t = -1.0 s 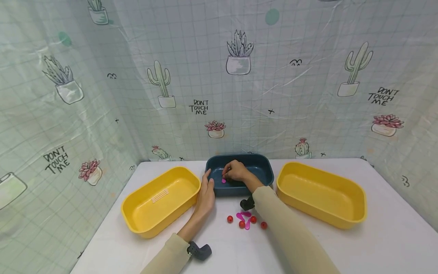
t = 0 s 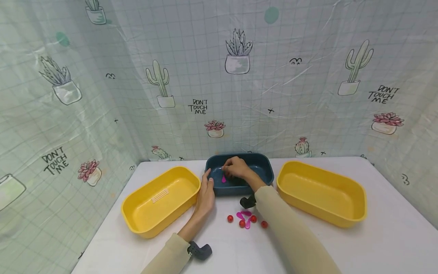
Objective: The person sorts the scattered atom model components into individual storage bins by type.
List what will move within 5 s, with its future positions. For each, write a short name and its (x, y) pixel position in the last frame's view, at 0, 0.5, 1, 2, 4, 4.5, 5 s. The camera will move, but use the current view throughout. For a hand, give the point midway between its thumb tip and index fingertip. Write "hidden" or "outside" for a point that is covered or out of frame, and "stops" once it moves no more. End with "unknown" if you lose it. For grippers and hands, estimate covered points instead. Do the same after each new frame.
right hand: (221, 170) (223, 166) (232, 183) (243, 211) (242, 213) (243, 210) (242, 208)

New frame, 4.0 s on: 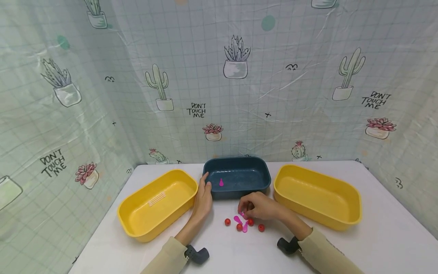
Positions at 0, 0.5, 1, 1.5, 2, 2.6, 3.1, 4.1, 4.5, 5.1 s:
pink teardrop-shaped model piece: (244, 215) (245, 215) (245, 213) (244, 211) (243, 208) (242, 197) (237, 184) (233, 178) stops
right hand: (240, 216) (240, 213) (240, 211) (239, 206) (238, 202) (238, 192) (234, 179) (230, 173) stops

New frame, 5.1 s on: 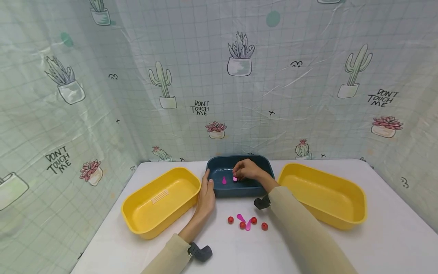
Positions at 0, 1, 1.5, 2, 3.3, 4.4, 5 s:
right hand: (232, 175) (232, 178) (232, 178) (232, 179) (236, 172) (243, 210) (239, 219)

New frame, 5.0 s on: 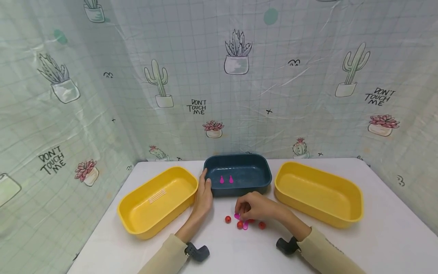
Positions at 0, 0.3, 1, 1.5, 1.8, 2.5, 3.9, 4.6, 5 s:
pink teardrop-shaped model piece: (237, 216) (237, 216) (237, 216) (238, 217) (238, 215) (238, 211) (243, 189) (242, 178) (242, 173)
right hand: (236, 218) (237, 218) (238, 216) (239, 217) (239, 216) (240, 212) (245, 190) (243, 176) (242, 171)

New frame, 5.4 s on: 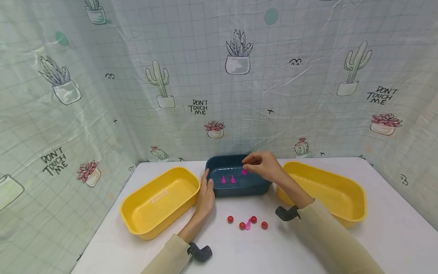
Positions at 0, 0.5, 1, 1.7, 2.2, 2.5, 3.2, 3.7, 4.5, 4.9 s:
pink teardrop-shaped model piece: (244, 171) (244, 169) (243, 167) (243, 168) (241, 172) (240, 176) (240, 178) stops
right hand: (243, 166) (241, 163) (241, 162) (240, 164) (238, 168) (238, 171) (239, 175) stops

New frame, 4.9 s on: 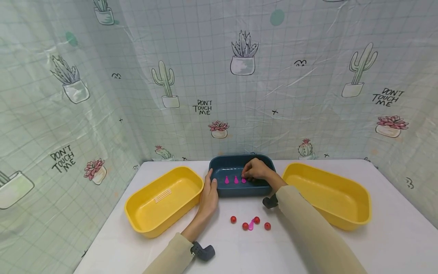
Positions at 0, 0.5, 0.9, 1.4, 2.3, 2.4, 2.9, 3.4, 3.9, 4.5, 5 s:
right hand: (242, 177) (242, 177) (243, 172) (245, 169) (251, 197) (251, 201) (252, 214) (253, 220) (251, 223) stops

